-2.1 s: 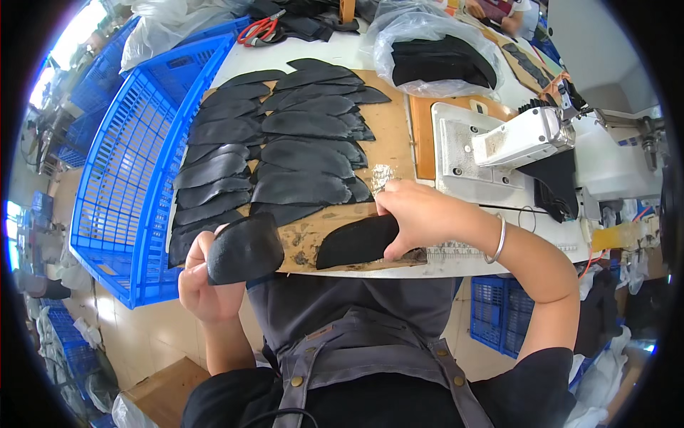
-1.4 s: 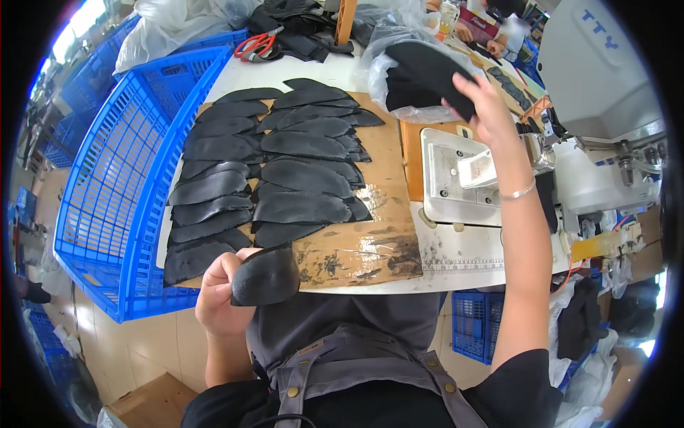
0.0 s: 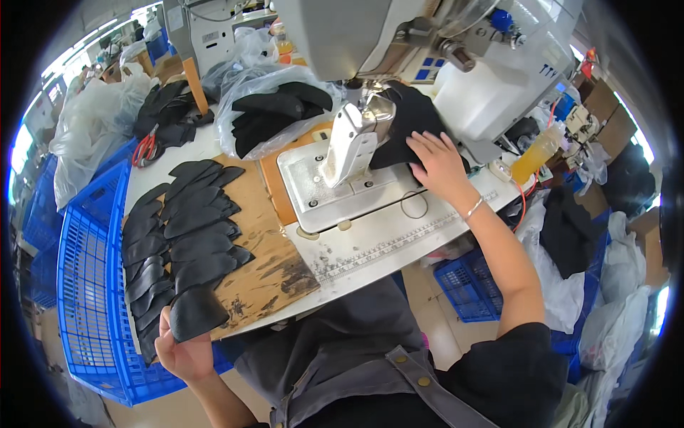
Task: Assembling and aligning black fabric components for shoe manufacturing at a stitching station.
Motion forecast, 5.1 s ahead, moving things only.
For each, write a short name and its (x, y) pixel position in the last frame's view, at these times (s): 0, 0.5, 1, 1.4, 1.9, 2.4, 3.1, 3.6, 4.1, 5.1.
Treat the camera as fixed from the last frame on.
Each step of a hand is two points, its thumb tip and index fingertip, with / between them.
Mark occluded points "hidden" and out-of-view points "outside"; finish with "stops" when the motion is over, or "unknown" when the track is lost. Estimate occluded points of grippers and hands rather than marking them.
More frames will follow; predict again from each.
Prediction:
black curved fabric piece: (198, 314) (221, 308) (224, 306) (228, 319) (233, 317) (229, 321) (213, 322) (206, 331) (199, 326) (288, 265)
black scalloped fabric panel: (411, 126) (430, 132) (534, 170) (443, 134) (447, 135) (447, 127) (438, 125) (457, 145) (373, 248) (368, 242)
stack of black scalloped panels: (408, 139) (408, 139) (408, 139) (408, 139) (408, 139) (408, 139) (433, 130) (435, 165) (363, 257) (358, 240)
left hand: (166, 331)/(170, 329) (183, 328)/(189, 322) (188, 323)/(195, 322) (193, 337)/(195, 333) (205, 335)/(215, 332) (204, 339)/(213, 336) (180, 347)/(184, 337) (177, 350)/(183, 345) (166, 351)/(172, 347) (284, 273)/(289, 269)
right hand: (419, 158)/(415, 136) (458, 148)/(448, 133) (561, 150)/(567, 141) (392, 73)/(400, 65) (413, 153)/(407, 142) (415, 155)/(406, 143) (422, 125)/(406, 89) (474, 199)/(461, 149) (383, 278)/(369, 287) (315, 269)/(310, 259)

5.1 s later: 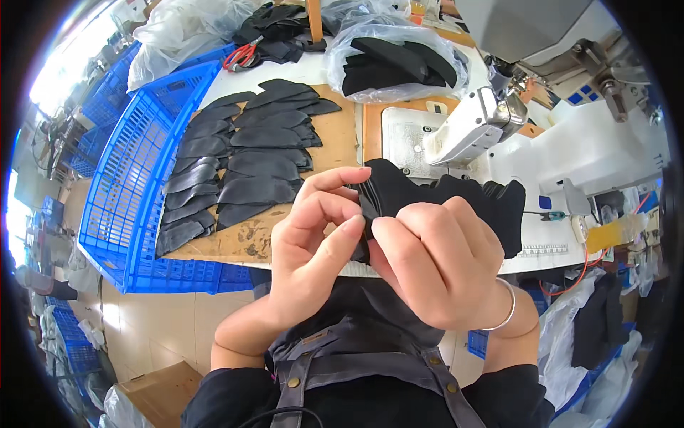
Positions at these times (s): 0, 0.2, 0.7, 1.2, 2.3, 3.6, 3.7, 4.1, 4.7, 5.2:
black curved fabric piece: (364, 219) (437, 213) (510, 192) (513, 222) (454, 195) (456, 238) (456, 239) (457, 238) (457, 239) (441, 238)
left hand: (355, 226)/(362, 224) (358, 218)/(328, 160) (389, 192)/(383, 159) (383, 80)/(417, 67) (394, 233)/(378, 231) (414, 247)/(408, 237) (413, 247)/(409, 237) (413, 249)/(413, 238) (412, 249)/(413, 238) (410, 236)/(401, 226)
right hand: (391, 237)/(394, 224) (415, 206)/(425, 194) (558, 200)/(561, 176) (564, 235)/(564, 230) (531, 201)/(533, 183) (499, 256)/(509, 256) (499, 257)/(509, 257) (499, 256)/(508, 255) (496, 257)/(510, 239) (468, 276)/(463, 255)

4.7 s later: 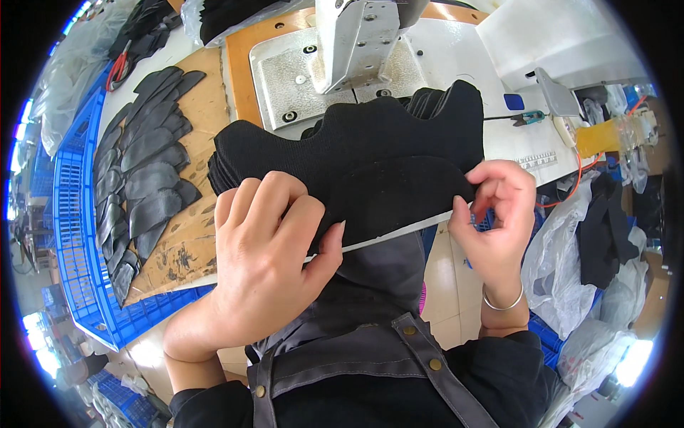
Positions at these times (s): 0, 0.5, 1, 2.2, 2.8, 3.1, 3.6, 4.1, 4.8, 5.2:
black curved fabric piece: (387, 197) (350, 206) (349, 209) (345, 209) (399, 191) (413, 192) (427, 186) (221, 194) (252, 53) (252, 53)
black scalloped fabric panel: (363, 152) (363, 152) (363, 152) (363, 152) (363, 152) (363, 152) (376, 162) (258, 124) (250, 42) (250, 42)
left hand: (322, 230)/(311, 221) (307, 217)/(286, 211) (318, 221)/(293, 213) (308, 219)/(288, 213) (356, 256)/(350, 159) (383, 254)/(381, 156) (403, 249)/(469, 191) (187, 206)/(197, 136) (231, 119)/(227, 96) (186, 215)/(186, 188)
right hand: (460, 202)/(475, 177) (420, 238)/(403, 217) (433, 226)/(408, 212) (430, 232)/(407, 214) (420, 236)/(401, 216) (511, 173)/(502, 153) (484, 170)/(491, 146) (504, 214)/(478, 146) (457, 212)/(449, 194) (392, 252)/(379, 245)

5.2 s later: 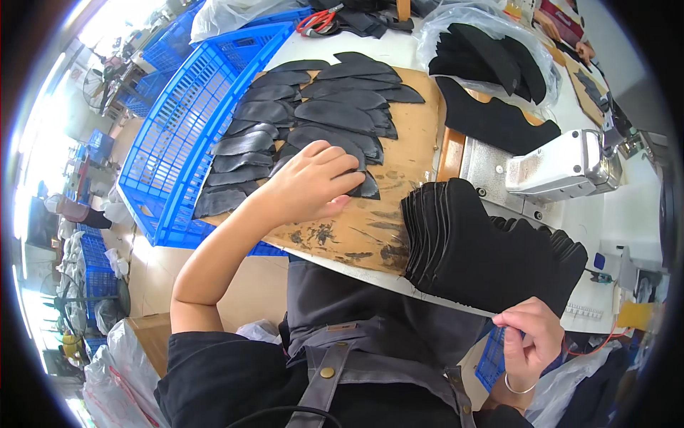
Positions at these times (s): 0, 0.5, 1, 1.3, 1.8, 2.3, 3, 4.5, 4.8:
black curved fabric piece: (321, 177) (321, 177) (323, 176) (323, 167) (328, 173) (246, 134) (550, 375) (521, 294) (521, 294)
left hand: (342, 198)/(360, 179) (346, 191)/(347, 185) (350, 195)/(346, 183) (347, 188)/(339, 163) (352, 193)/(338, 174) (212, 108)/(209, 110) (511, 320)/(457, 267) (469, 289)/(475, 264) (467, 290)/(476, 267)
right hand: (504, 325)/(504, 316) (353, 292)/(347, 263) (348, 244)/(356, 204) (344, 247)/(355, 209) (342, 241)/(357, 206) (341, 240)/(357, 197) (448, 355)/(512, 214) (517, 310)/(536, 275) (514, 311)/(535, 278)

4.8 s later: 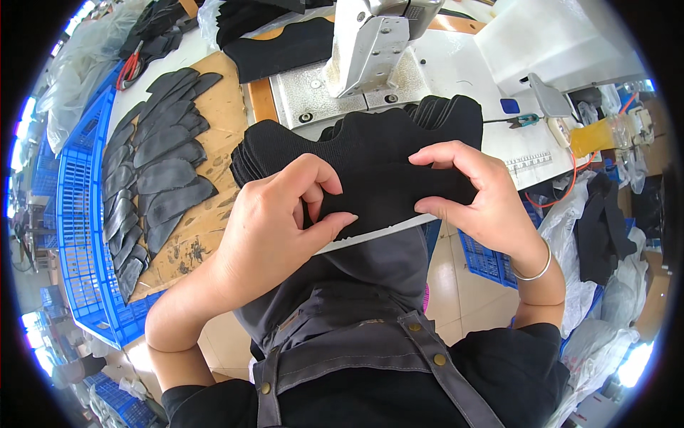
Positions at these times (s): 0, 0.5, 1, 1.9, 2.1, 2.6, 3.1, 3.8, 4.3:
black curved fabric piece: (387, 195) (382, 195) (380, 197) (385, 192) (386, 193) (392, 187) (404, 189) outside (286, 53)
black scalloped fabric panel: (371, 155) (371, 155) (371, 155) (371, 155) (371, 155) (371, 155) (374, 154) outside (284, 44)
left hand: (339, 223)/(327, 196) (334, 210)/(317, 187) (340, 205)/(315, 193) (384, 258)/(394, 189) (382, 254)/(402, 193) (374, 248)/(410, 197) (392, 248)/(391, 171) (226, 41)/(243, 5) (222, 177)/(212, 158)
right hand: (419, 211)/(416, 163) (413, 215)/(405, 149) (417, 213)/(408, 152) (440, 183)/(433, 145) (448, 181)/(443, 149) (445, 180)/(445, 154) (444, 215)/(433, 163) (446, 171)/(442, 136) (419, 206)/(405, 190)

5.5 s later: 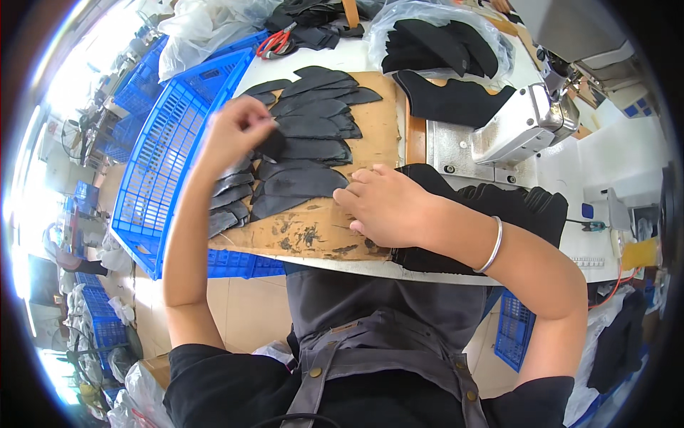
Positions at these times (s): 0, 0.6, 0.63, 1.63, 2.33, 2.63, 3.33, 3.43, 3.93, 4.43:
black curved fabric piece: (269, 142) (406, 120) (424, 139) (513, 250) (509, 250) (508, 250) (493, 249) (493, 250) (510, 246) (513, 247)
left hand: (268, 125)/(263, 122) (422, 110)/(446, 65) (426, 116)/(459, 69) (478, 252)/(468, 232) (476, 260)/(467, 232) (473, 261)/(466, 232) (465, 253)/(449, 234) (461, 255)/(448, 235) (459, 298)/(501, 242) (460, 290)/(507, 252)
right hand: (354, 224)/(351, 202) (384, 199)/(365, 136) (405, 206)/(388, 151) (514, 269)/(524, 241) (510, 271)/(522, 240) (508, 273)/(520, 241) (505, 273)/(520, 234) (505, 273)/(520, 235) (530, 253)/(536, 230) (531, 253)/(539, 235)

